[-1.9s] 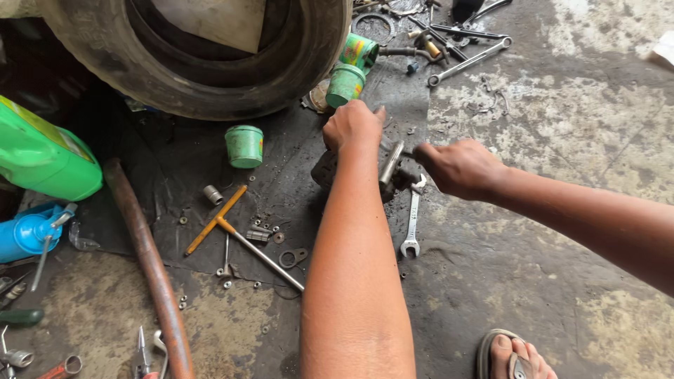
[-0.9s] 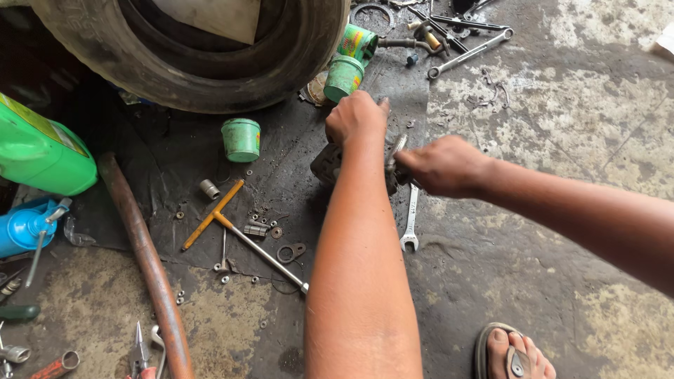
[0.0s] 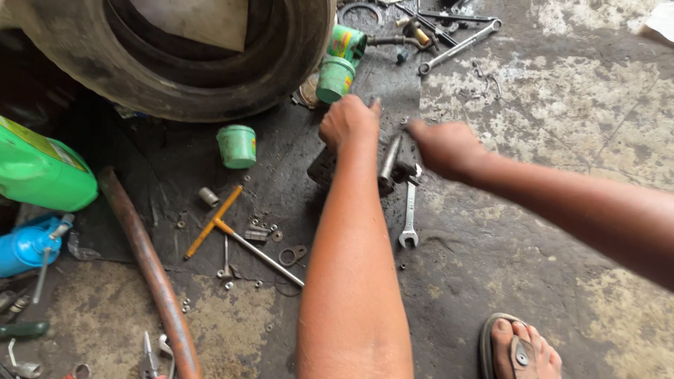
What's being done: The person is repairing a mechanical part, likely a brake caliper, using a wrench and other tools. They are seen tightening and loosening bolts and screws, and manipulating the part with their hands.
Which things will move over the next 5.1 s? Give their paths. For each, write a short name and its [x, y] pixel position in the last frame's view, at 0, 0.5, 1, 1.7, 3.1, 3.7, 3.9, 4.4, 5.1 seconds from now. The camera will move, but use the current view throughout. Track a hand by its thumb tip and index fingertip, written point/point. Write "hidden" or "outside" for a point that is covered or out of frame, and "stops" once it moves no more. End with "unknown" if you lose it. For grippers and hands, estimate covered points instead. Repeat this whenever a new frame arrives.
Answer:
small dark flat scraper: [406, 127] [417, 118] [413, 113] [397, 153] [378, 138] [379, 133] [376, 139] [379, 127] [378, 132]
left hand: [379, 101]/[358, 115] [374, 100]/[358, 115] [365, 96]/[357, 113] [363, 95]/[353, 111] [338, 101]/[323, 126] [338, 111]/[321, 134] stops
right hand: [419, 135]/[419, 133] [428, 123]/[434, 125] [422, 119]/[436, 119] [402, 162]/[411, 151] [384, 146]/[396, 140] [379, 135]/[389, 134] [378, 146]/[373, 140] [385, 134]/[371, 128] [384, 136]/[374, 135]

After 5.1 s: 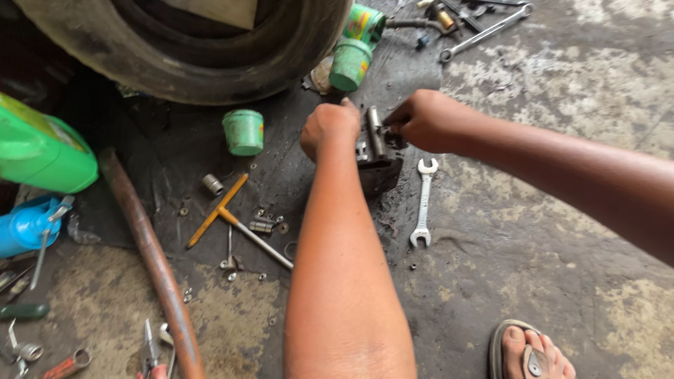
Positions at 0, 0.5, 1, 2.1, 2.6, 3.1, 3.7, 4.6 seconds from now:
small dark flat scraper: [392, 123] [387, 124] hidden [386, 120] [386, 118] [383, 117] [381, 115] [381, 107]
right hand: [399, 128]/[388, 126] [395, 132]/[388, 133] [386, 153]/[376, 156] [394, 125]/[386, 126] [392, 125]/[380, 117] [393, 121]/[381, 115] [394, 120]/[382, 119] [397, 127]/[378, 109]

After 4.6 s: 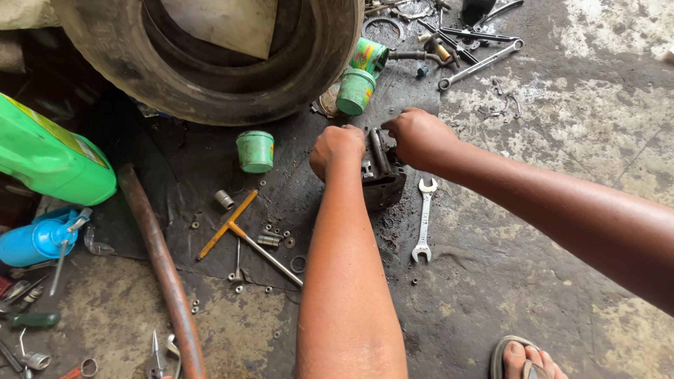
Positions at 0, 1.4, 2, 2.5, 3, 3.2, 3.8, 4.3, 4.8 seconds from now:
small dark flat scraper: [386, 126] hidden hidden [412, 137] [409, 124] [400, 143] [405, 139] [414, 189] [409, 144]
right hand: [401, 146]/[384, 128] [410, 159]/[412, 166] [412, 155]/[417, 157] [426, 117]/[437, 131] [433, 122]/[426, 130] [426, 142]/[425, 149] [432, 126]/[428, 143] [429, 189]/[426, 189] [414, 142]/[429, 152]

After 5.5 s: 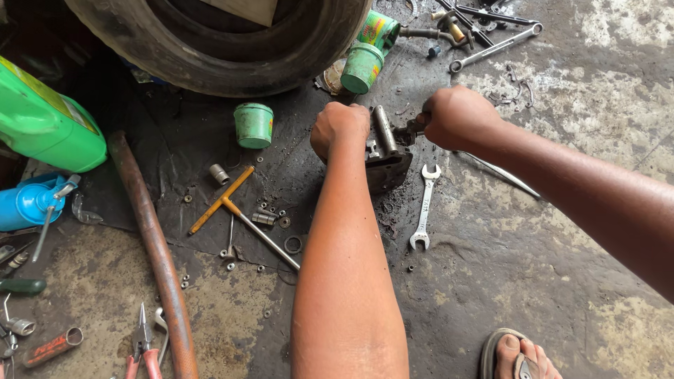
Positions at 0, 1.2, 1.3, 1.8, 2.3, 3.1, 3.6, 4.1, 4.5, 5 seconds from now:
small dark flat scraper: [418, 122] [399, 118] [399, 118] [398, 120] [398, 123] [400, 124] [403, 125] [405, 125] [399, 125] [405, 127]
right hand: [422, 123]/[425, 128] [402, 122]/[416, 129] [402, 120]/[415, 124] [407, 137]/[410, 136] [402, 124]/[413, 129] [406, 123]/[418, 116] [398, 119]/[409, 132] [407, 119]/[424, 129] [397, 114]/[420, 132] [409, 108]/[417, 135]

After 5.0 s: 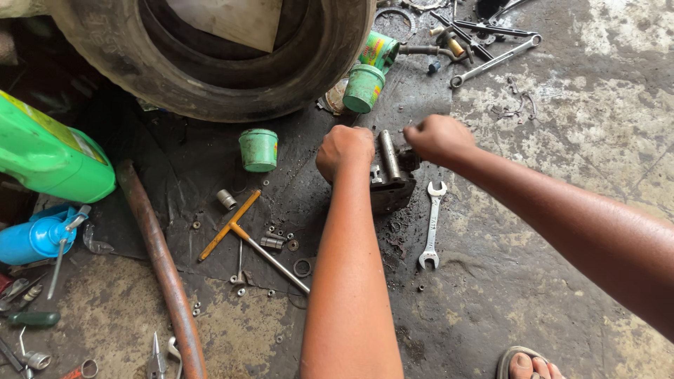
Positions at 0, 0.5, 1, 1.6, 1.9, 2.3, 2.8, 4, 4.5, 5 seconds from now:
dark finned metal machine part with steel shaft: [382, 178] [377, 176] [378, 177] [380, 180] [383, 184] [384, 188] [383, 180] [364, 199] [382, 192] [400, 196]
small dark flat scraper: [409, 141] [411, 138] [399, 142] [403, 132] hidden hidden hidden hidden [407, 148] [450, 156]
left hand: [358, 132]/[358, 152] [353, 125]/[344, 142] [351, 127]/[350, 143] [358, 129]/[350, 146] [364, 130]/[351, 147] [364, 132]/[354, 147] [361, 141]/[354, 156] [322, 165]/[321, 172] [358, 145]/[346, 161] [411, 150]/[395, 146]
right hand: [411, 122]/[420, 149] [411, 124]/[433, 135] [400, 132]/[419, 141] [404, 118]/[411, 136] [401, 111]/[400, 137] [406, 112]/[410, 142] [396, 121]/[403, 148] [408, 167]/[400, 186] [416, 147]/[414, 138] [450, 155]/[447, 151]

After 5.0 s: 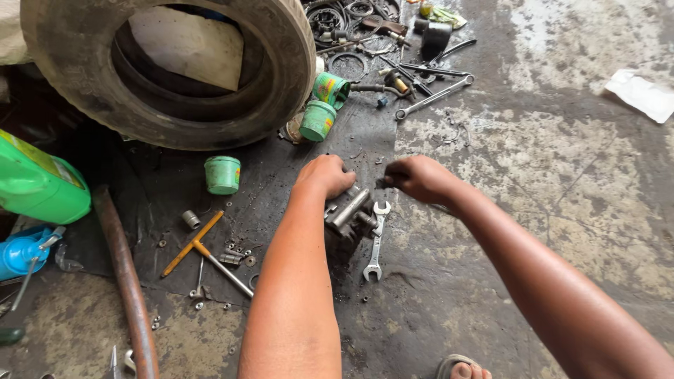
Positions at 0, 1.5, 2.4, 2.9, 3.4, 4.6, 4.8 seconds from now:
small dark flat scraper: [385, 182] [389, 185] [380, 188] [394, 169] [383, 185] [386, 168] [378, 177]
left hand: [352, 177]/[341, 173] [350, 158]/[331, 164] stops
right hand: [385, 181]/[384, 178] [381, 174]/[375, 177] [378, 187]/[379, 186] [388, 158]/[389, 153] [388, 180]/[393, 187] [388, 156]/[390, 168] [392, 162]/[383, 175]

